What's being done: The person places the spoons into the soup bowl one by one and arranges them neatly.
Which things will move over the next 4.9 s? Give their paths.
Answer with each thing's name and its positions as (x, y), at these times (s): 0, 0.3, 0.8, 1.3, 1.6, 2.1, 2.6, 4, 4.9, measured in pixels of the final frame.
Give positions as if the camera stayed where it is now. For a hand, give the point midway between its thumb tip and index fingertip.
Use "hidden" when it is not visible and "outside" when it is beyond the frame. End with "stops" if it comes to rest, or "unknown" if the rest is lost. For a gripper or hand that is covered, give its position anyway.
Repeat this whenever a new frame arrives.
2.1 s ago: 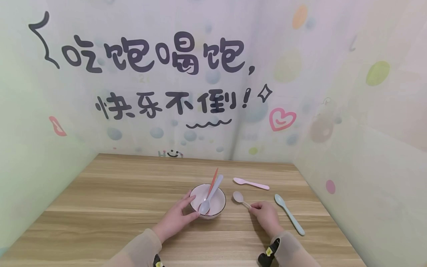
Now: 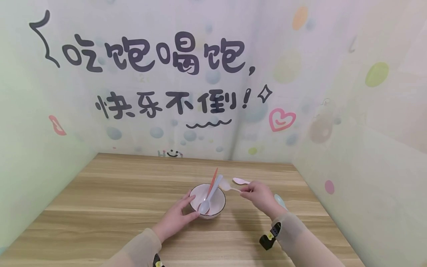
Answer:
beige translucent spoon: (235, 190) (232, 191) (228, 195) (223, 198) (220, 200) (217, 203) (216, 205) (214, 201) (215, 195)
right hand: (239, 193) (237, 195) (233, 197) (229, 200) (225, 202) (222, 203) (221, 203) (222, 202) (220, 197)

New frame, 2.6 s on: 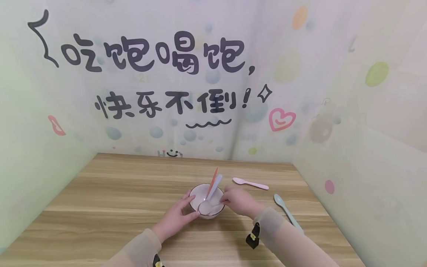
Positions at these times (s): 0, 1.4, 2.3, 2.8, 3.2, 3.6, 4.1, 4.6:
beige translucent spoon: (216, 205) (214, 201) (214, 195) (211, 194) stops
right hand: (221, 203) (222, 202) (220, 197) (219, 195) (218, 195) (221, 193) (231, 190) (239, 191)

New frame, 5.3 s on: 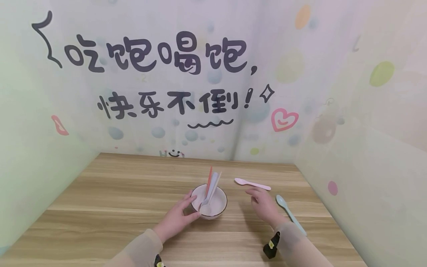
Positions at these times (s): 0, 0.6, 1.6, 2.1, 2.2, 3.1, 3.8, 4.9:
mint green spoon: (291, 215) (291, 215) (291, 215) (291, 215) (291, 215) (292, 216) (285, 215) (270, 214)
right hand: (248, 194) (258, 195) (277, 199) (288, 202) (289, 203) (288, 215) (280, 215) (266, 214)

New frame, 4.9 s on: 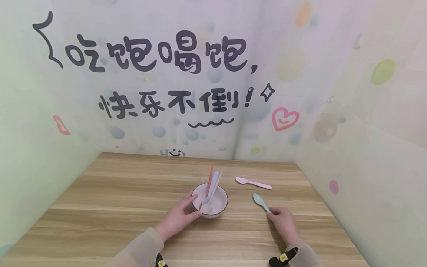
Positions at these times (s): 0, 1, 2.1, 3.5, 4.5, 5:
mint green spoon: (269, 212) (253, 212) (250, 211) (254, 203) (244, 194) (236, 193)
right hand: (266, 213) (250, 212) (248, 212) (252, 204) (245, 196) (236, 195)

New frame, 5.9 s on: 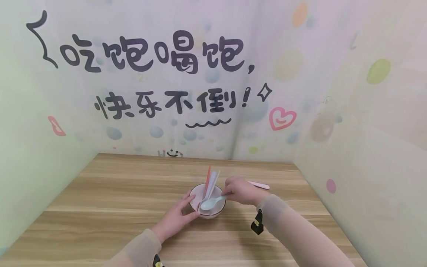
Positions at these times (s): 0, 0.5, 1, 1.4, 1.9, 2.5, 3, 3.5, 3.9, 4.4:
mint green spoon: (222, 197) (219, 199) (219, 199) (218, 197) (215, 195) stops
right hand: (222, 198) (221, 201) (221, 200) (221, 197) (219, 196) (219, 193) (230, 187) (240, 187) (247, 182) (252, 184)

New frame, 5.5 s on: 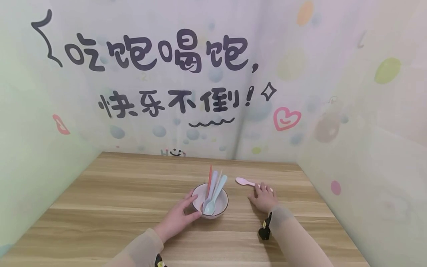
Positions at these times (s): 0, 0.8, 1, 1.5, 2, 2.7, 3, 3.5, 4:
pink spoon: (254, 184) (248, 194) (247, 196) stops
right hand: (252, 189) (248, 201) (247, 203) (248, 204) (247, 200) stops

